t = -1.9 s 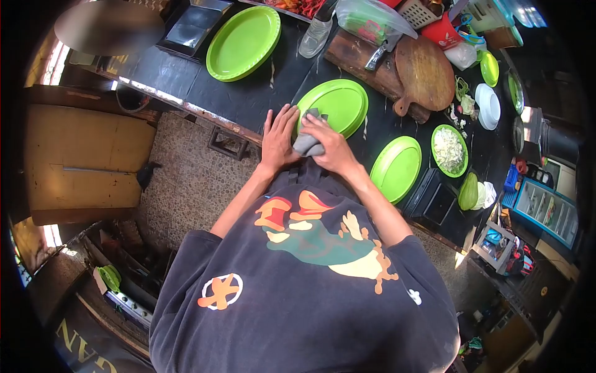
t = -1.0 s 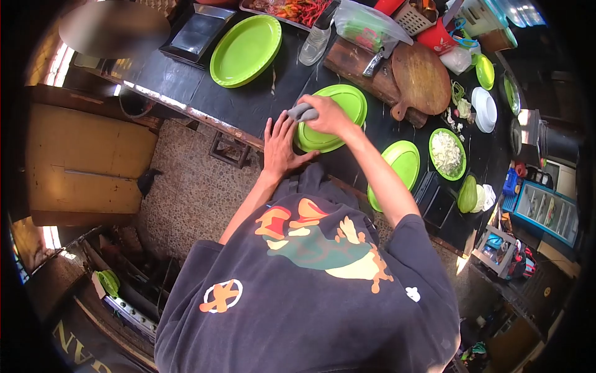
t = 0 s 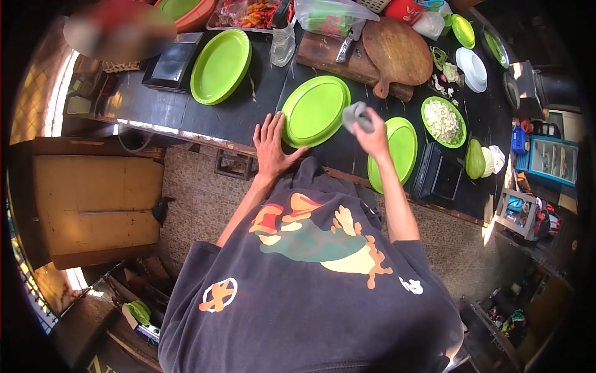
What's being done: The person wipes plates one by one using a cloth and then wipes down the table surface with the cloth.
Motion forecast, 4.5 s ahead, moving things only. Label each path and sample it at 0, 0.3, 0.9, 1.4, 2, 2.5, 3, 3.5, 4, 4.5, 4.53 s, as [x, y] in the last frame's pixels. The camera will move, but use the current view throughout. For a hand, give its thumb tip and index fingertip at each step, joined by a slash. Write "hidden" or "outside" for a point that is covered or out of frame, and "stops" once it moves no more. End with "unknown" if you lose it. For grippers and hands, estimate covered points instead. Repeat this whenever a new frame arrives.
gray cloth: [356, 117] [342, 112] [330, 108] [336, 90] [297, 149] [283, 123] [347, 117] [342, 132] [361, 117] [336, 127] [340, 124]
left hand: [306, 148]/[282, 116] [303, 148]/[283, 115] [296, 146]/[279, 113] [295, 148]/[277, 114] [292, 147]/[276, 113] [294, 147]/[277, 113] [299, 149]/[283, 112] [308, 148]/[291, 107] [310, 146]/[291, 106] [313, 140]/[292, 103] [314, 138]/[291, 102]
right hand: [352, 124]/[354, 109] [339, 122]/[341, 103] [335, 115]/[329, 97] [334, 98]/[326, 81] [307, 153]/[289, 143] [291, 124]/[286, 112] [340, 125]/[340, 110] [340, 142]/[347, 128] [350, 126]/[361, 111] [332, 136]/[332, 120] [337, 133]/[338, 118]

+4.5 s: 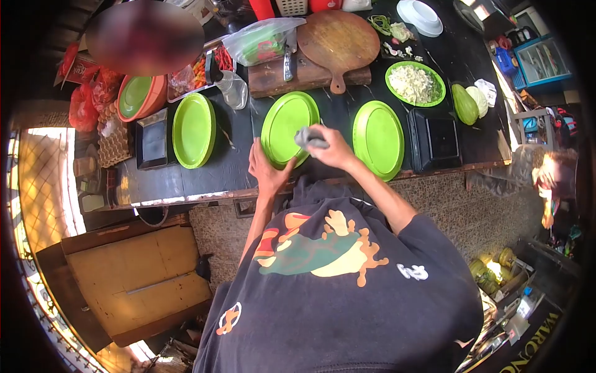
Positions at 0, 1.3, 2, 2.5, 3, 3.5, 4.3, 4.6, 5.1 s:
gray cloth: [310, 138] [328, 134] [219, 120] [263, 140] [377, 158] [393, 174] [338, 158] [327, 156] [302, 131]
green oval plate: [290, 129] [293, 146] [196, 134] [193, 130] stops
green oval plate: [378, 140] [378, 140] [378, 140] [378, 140] [378, 140] [379, 139] [301, 138] [287, 142] [286, 139]
left hand: [295, 159]/[260, 137] [253, 162]/[247, 158] [191, 171]/[190, 168] [190, 169]/[189, 170] [322, 138]/[322, 131] [364, 142]/[351, 122] [287, 146]/[267, 137] [276, 154]/[256, 140] [288, 151]/[279, 131]
right hand: [310, 147]/[306, 133] [317, 142]/[316, 134] [211, 124]/[216, 118] [256, 141]/[260, 132] [374, 155]/[375, 149] [392, 167]/[398, 161] [336, 162]/[337, 149] [322, 158]/[327, 143] [297, 139]/[295, 124]

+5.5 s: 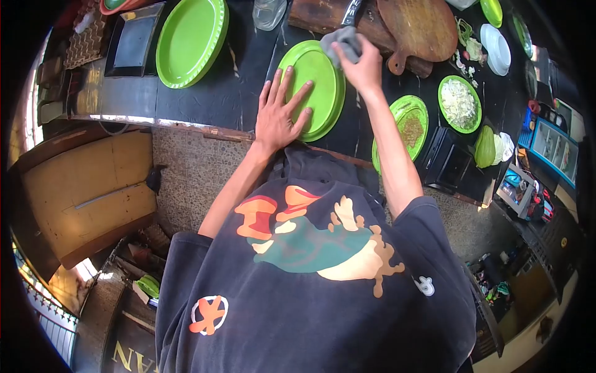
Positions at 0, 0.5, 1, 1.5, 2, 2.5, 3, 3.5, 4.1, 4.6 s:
gray cloth: [341, 45] [334, 70] [342, 95] [345, 53] [347, 58] [356, 73] [344, 48] [377, 107] [333, 42] [363, 118]
green oval plate: [310, 91] [310, 92] [308, 89] [315, 93] [316, 94] [316, 96] [321, 97] [320, 96] [320, 95] [320, 90]
right hand: [334, 50]/[342, 38] [324, 78]/[331, 59] [336, 98]/[342, 82] [335, 57]/[344, 45] [341, 63]/[347, 52] [348, 79]/[357, 66] [338, 55]/[344, 44] [367, 109]/[376, 104] [337, 51]/[343, 36] [354, 121]/[369, 110]

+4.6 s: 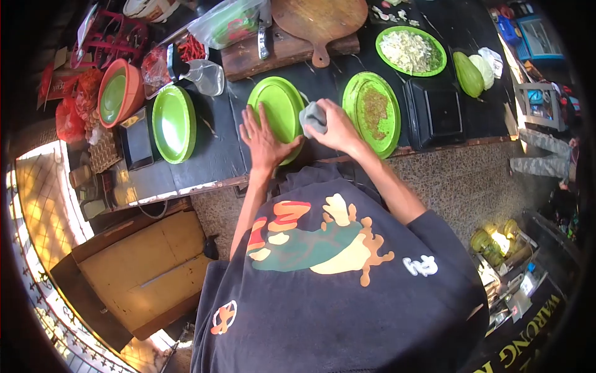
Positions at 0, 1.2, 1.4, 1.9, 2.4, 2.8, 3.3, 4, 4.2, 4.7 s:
gray cloth: [313, 118] [289, 73] [277, 89] [391, 153] [303, 112] [274, 132] [289, 90] [323, 117] [315, 124] [309, 126]
left hand: [302, 138]/[257, 104] [283, 139]/[243, 117] [283, 139]/[242, 117] [288, 133]/[242, 106] [281, 141]/[245, 111] [275, 145]/[244, 121] [269, 142]/[243, 120] [217, 114]/[215, 116] [231, 128]/[220, 117] [250, 127]/[239, 122]
right hand: [307, 125]/[314, 109] [284, 82]/[292, 66] [277, 93]/[283, 80] [380, 147]/[384, 148] [298, 121]/[302, 101] [282, 138]/[268, 122] [286, 104]/[282, 84] [317, 119]/[320, 113] [310, 126]/[311, 121] [301, 129]/[305, 127]

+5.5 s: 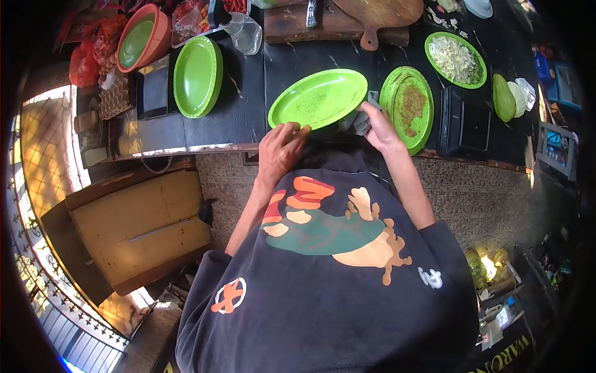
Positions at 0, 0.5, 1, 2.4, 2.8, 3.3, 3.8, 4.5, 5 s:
gray cloth: [361, 116] [363, 106] [442, 167] [418, 175] [423, 168] [471, 174] [441, 121] [165, 147] [141, 137]
green oval plate: [318, 99] [330, 85] [410, 105] [405, 114] [405, 110] [444, 100] [344, 63] [155, 153] [139, 136]
left hand: [302, 137]/[307, 128] [297, 90]/[294, 86] [383, 92]/[393, 95] [429, 86]/[403, 69] [423, 77]/[393, 63] [454, 54]/[425, 41] [274, 49]/[258, 41] [135, 158]/[132, 159] [117, 146]/[116, 150]
right hand: [357, 104]/[350, 98] [362, 106]/[361, 102] [444, 162]/[446, 148] [420, 164]/[418, 164] [424, 159]/[426, 157] [475, 165]/[475, 161] [438, 110]/[434, 101] [160, 149]/[163, 145] [137, 138]/[140, 136]

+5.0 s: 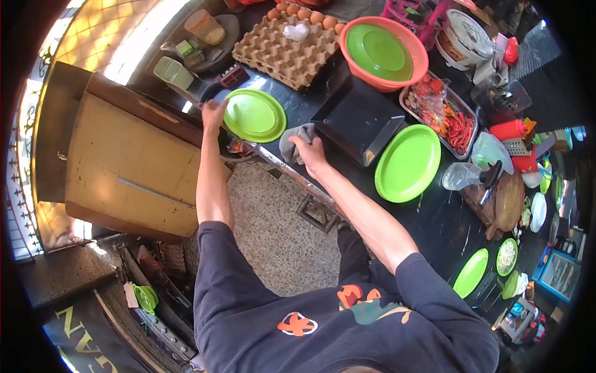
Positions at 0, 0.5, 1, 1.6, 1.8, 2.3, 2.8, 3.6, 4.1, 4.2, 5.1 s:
gray cloth: [296, 142] [431, 239] [481, 310] [465, 309] [468, 303] [468, 297] [478, 305] [469, 294] [474, 285] [478, 288] [482, 276]
green oval plate: [470, 273] [470, 273] [470, 273] [470, 273] [470, 276] [469, 274] [489, 281] [464, 263] [438, 227] [435, 224] [419, 219]
left hand: [226, 100]/[214, 100] [354, 179]/[380, 172] [476, 272]/[474, 271] [461, 291]/[463, 275] [462, 295]/[464, 275] [469, 284]/[463, 279] [462, 285]/[458, 279] [454, 285]/[452, 275] [432, 256]/[436, 251] [431, 253]/[435, 246] [414, 241]/[419, 232]
right hand: [292, 139]/[293, 137] [434, 239]/[426, 226] [484, 315]/[487, 299] [469, 309]/[470, 307] [471, 301]/[472, 298] [471, 294]/[468, 293] [479, 302]/[482, 303] [473, 291]/[473, 287] [480, 286]/[479, 281] [480, 289]/[481, 284] [486, 275]/[492, 272]

